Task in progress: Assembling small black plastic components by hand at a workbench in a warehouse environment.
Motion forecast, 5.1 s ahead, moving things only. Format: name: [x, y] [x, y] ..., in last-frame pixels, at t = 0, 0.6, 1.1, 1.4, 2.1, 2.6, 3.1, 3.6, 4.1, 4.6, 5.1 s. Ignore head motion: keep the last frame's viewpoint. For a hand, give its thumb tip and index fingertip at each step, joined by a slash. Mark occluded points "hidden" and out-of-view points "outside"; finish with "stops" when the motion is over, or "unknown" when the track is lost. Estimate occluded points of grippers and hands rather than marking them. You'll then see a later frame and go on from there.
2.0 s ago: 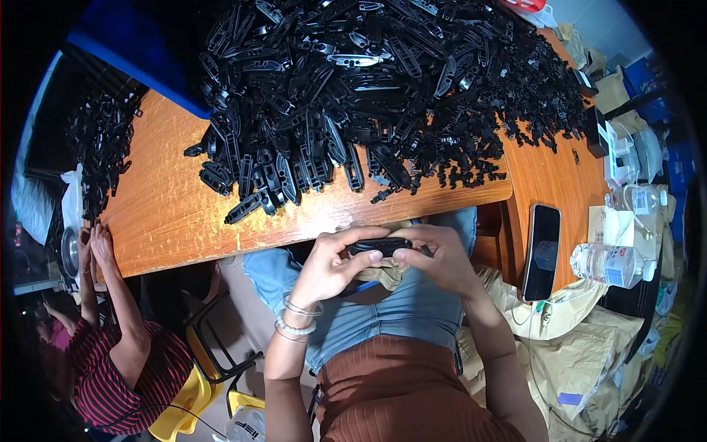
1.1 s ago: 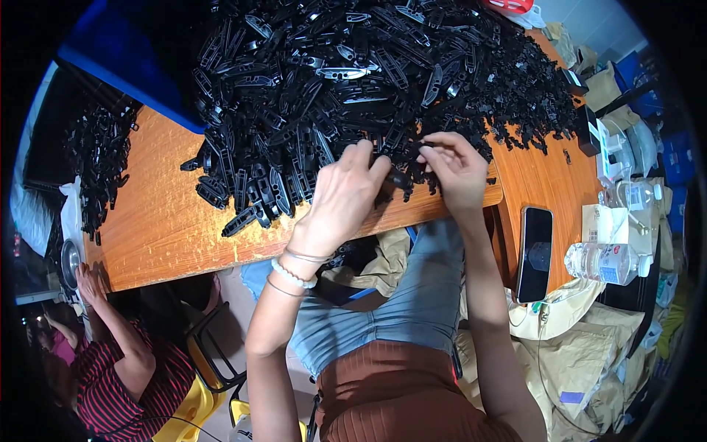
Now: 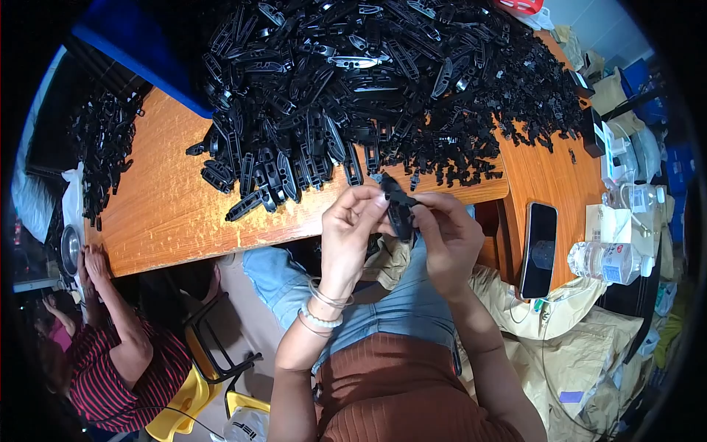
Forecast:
black oblong plastic housing: [397, 208] [382, 228] [375, 246] hidden hidden hidden hidden hidden hidden hidden hidden
small black plastic clip: [407, 201] [393, 225] hidden hidden hidden hidden hidden hidden hidden hidden hidden
black oblong plastic housing: hidden hidden hidden hidden [334, 199] [352, 224] [358, 232] hidden hidden hidden hidden
small black plastic clip: [414, 182] [414, 182] [414, 182] [409, 180] [396, 173] [362, 221] hidden hidden hidden hidden hidden
black oblong plastic housing: [352, 165] [352, 165] [352, 165] [352, 165] [352, 165] [352, 165] [352, 165] [353, 169] [353, 195] [351, 208] [350, 248]
small black plastic clip: hidden hidden hidden hidden hidden [371, 180] [371, 180] [378, 180] [375, 189] [363, 205] hidden
left hand: [383, 203]/[386, 189] [388, 237]/[385, 221] [364, 242]/[370, 229] [353, 144]/[354, 126] [345, 200]/[317, 171] [359, 232]/[354, 214] [360, 239]/[357, 225] [352, 198]/[362, 175] [342, 208]/[339, 189] [350, 218]/[346, 199] [353, 252]/[352, 242]
right hand: [416, 210]/[418, 197] [414, 226]/[414, 215] [388, 254]/[386, 240] [400, 192]/[403, 181] [403, 183]/[405, 173] [390, 219]/[387, 212] [381, 240]/[381, 223] [390, 190]/[390, 179] [398, 190]/[396, 181] [386, 202]/[385, 196] [372, 255]/[368, 239]

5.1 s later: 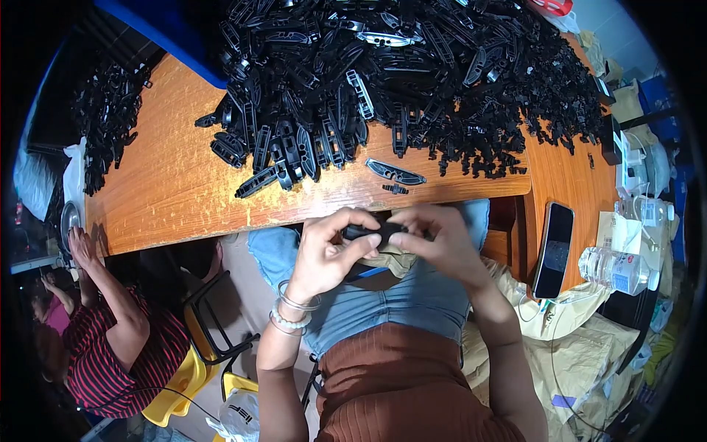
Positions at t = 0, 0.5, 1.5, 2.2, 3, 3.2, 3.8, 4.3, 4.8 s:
black oblong plastic housing: [395, 172] [398, 173] [376, 225] hidden hidden hidden hidden hidden hidden
small black plastic clip: [395, 189] [393, 200] [388, 221] hidden hidden hidden hidden hidden hidden
black oblong plastic housing: [400, 131] [400, 131] [400, 131] [400, 131] [393, 191] [387, 208] [387, 220] [389, 233] hidden
small black plastic clip: hidden hidden hidden hidden [424, 197] [411, 199] [399, 216] hidden hidden
left hand: [373, 237]/[373, 227] [385, 180]/[396, 158] [378, 237]/[378, 213] [401, 179]/[396, 162] [382, 202]/[381, 184] [387, 223]/[384, 200] [390, 232]/[384, 211] [382, 230]/[384, 221] [351, 126]/[330, 114]
right hand: [392, 242]/[389, 224] [397, 193]/[397, 185] [408, 219]/[404, 209] [439, 191]/[441, 185] [437, 191]/[428, 182] [431, 202]/[423, 191] [420, 216]/[416, 205] [408, 238]/[404, 220] [449, 159]/[458, 149]

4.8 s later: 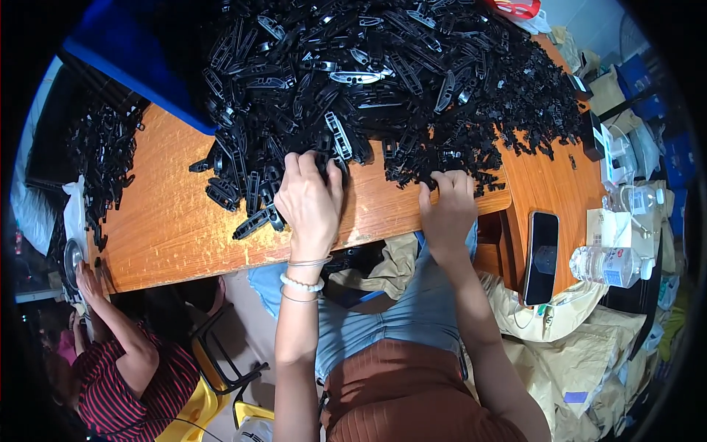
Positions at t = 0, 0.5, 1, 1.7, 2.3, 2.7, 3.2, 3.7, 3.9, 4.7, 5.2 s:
black oblong plastic housing: [329, 168] [371, 213] [373, 243] [372, 250] hidden hidden hidden hidden hidden hidden hidden
small black plastic clip: hidden [407, 184] [377, 228] hidden hidden hidden hidden hidden hidden hidden hidden
black oblong plastic housing: hidden hidden hidden hidden hidden [328, 189] [363, 216] [364, 238] [362, 239] [380, 256] hidden
small black plastic clip: hidden hidden hidden hidden hidden hidden [391, 210] [376, 233] [374, 234] hidden hidden
left hand: [332, 165]/[311, 156] [368, 223]/[361, 212] [378, 244]/[366, 216] [376, 259]/[377, 245] [324, 185]/[332, 163] [328, 200]/[323, 183] [361, 230]/[354, 212] [375, 247]/[369, 224] [372, 247]/[370, 226] [364, 252]/[371, 242] [305, 151]/[300, 135]
right hand: [429, 184]/[435, 174] [419, 196]/[416, 181] [398, 229]/[390, 219] [391, 257]/[388, 240] [423, 167]/[420, 157] [424, 174]/[424, 167] [397, 209]/[390, 201] [391, 229]/[389, 225] [392, 228]/[390, 227] [390, 262]/[381, 248] [425, 192]/[422, 183]

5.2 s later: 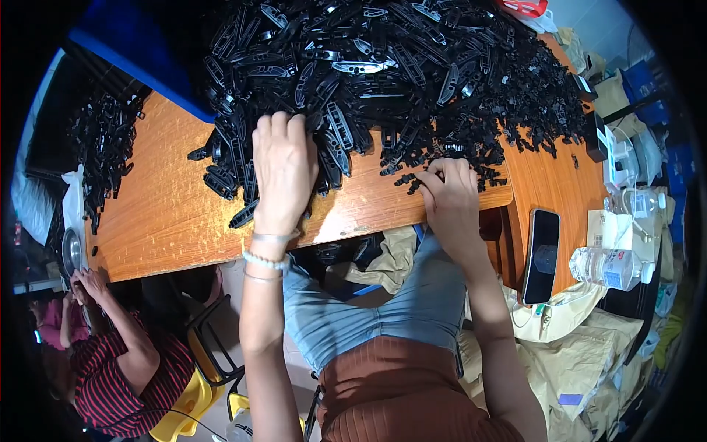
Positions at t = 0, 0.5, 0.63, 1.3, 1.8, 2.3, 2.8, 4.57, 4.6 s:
black oblong plastic housing: hidden [366, 210] [370, 215] [374, 233] hidden hidden hidden hidden hidden
black oblong plastic housing: hidden hidden hidden hidden hidden [337, 161] [384, 223] hidden hidden
small black plastic clip: hidden [403, 179] [403, 179] [403, 179] [402, 179] [403, 198] [391, 217] hidden hidden
left hand: [304, 139]/[300, 123] [367, 220]/[362, 199] [372, 228]/[367, 206] [377, 241]/[376, 225] [353, 164]/[329, 161] [341, 174]/[332, 162] [382, 232]/[375, 210] [330, 180]/[323, 160] [334, 184]/[326, 164]
right hand: [425, 185]/[423, 175] [418, 198]/[413, 182] [417, 206]/[406, 189] [395, 240]/[389, 223] [405, 192]/[402, 187] [411, 190]/[401, 180] [405, 217]/[400, 204] [398, 182]/[390, 171] [397, 184]/[388, 174]

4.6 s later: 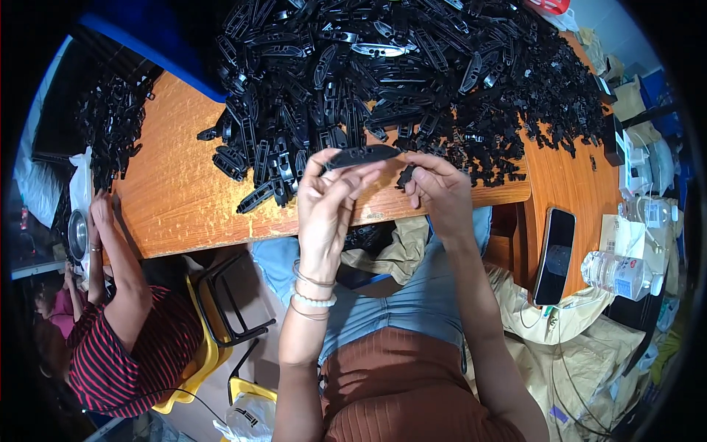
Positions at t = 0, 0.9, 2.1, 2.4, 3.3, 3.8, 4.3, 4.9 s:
black oblong plastic housing: [361, 156] [383, 210] hidden hidden hidden hidden hidden hidden
small black plastic clip: [405, 176] [393, 206] hidden hidden hidden hidden hidden hidden
black oblong plastic housing: hidden hidden [383, 139] [382, 193] [384, 235] hidden hidden hidden
small black plastic clip: hidden hidden [425, 168] [426, 184] hidden hidden hidden hidden
black oblong plastic housing: hidden hidden hidden hidden hidden [425, 125] [385, 181] [392, 205]
small black plastic clip: hidden hidden hidden hidden hidden hidden [429, 176] [407, 201]
left hand: [348, 169]/[341, 147] [389, 216]/[384, 196] [386, 152]/[370, 140] [382, 205]/[374, 184] [396, 220]/[398, 210] [425, 134]/[414, 113] [403, 191]/[391, 170] [403, 215]/[397, 194]
right hand: [414, 173]/[405, 161] [413, 206]/[409, 197] [429, 177]/[429, 172] [430, 198]/[423, 184] [413, 243]/[404, 230] [445, 173]/[451, 169] [442, 180]/[438, 171] [427, 198]/[423, 189]

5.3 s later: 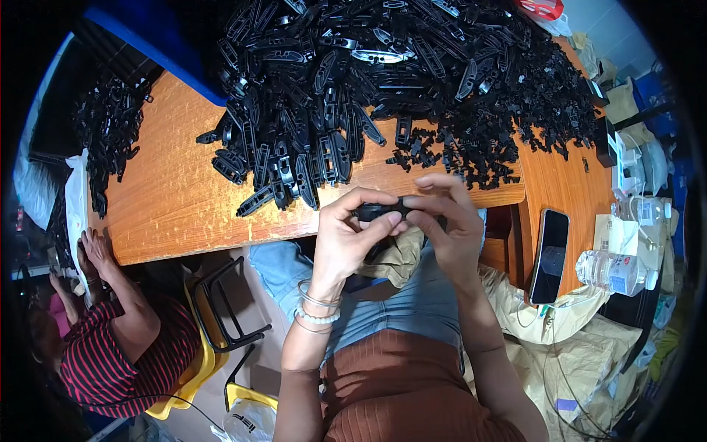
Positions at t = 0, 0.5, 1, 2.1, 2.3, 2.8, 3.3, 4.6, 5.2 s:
black oblong plastic housing: [383, 212] [383, 239] hidden hidden hidden hidden hidden hidden hidden
black oblong plastic housing: hidden hidden [376, 129] [389, 204] [393, 217] hidden hidden hidden hidden
black oblong plastic housing: hidden hidden hidden hidden hidden hidden [354, 133] [389, 224] hidden
left hand: [396, 218]/[395, 201] [407, 171]/[399, 165] [377, 143]/[363, 126] [389, 216]/[385, 199] [394, 223]/[395, 214] [380, 144]/[379, 135] [357, 128]/[350, 132] [390, 235]/[387, 222] [389, 141]/[398, 129]
right hand: [414, 212]/[413, 196] [412, 235]/[405, 221] [407, 168]/[412, 161] [416, 206]/[417, 191] [411, 228]/[405, 208] [406, 146]/[411, 143] [423, 154]/[424, 146] [406, 235]/[403, 216] [434, 137]/[430, 133]

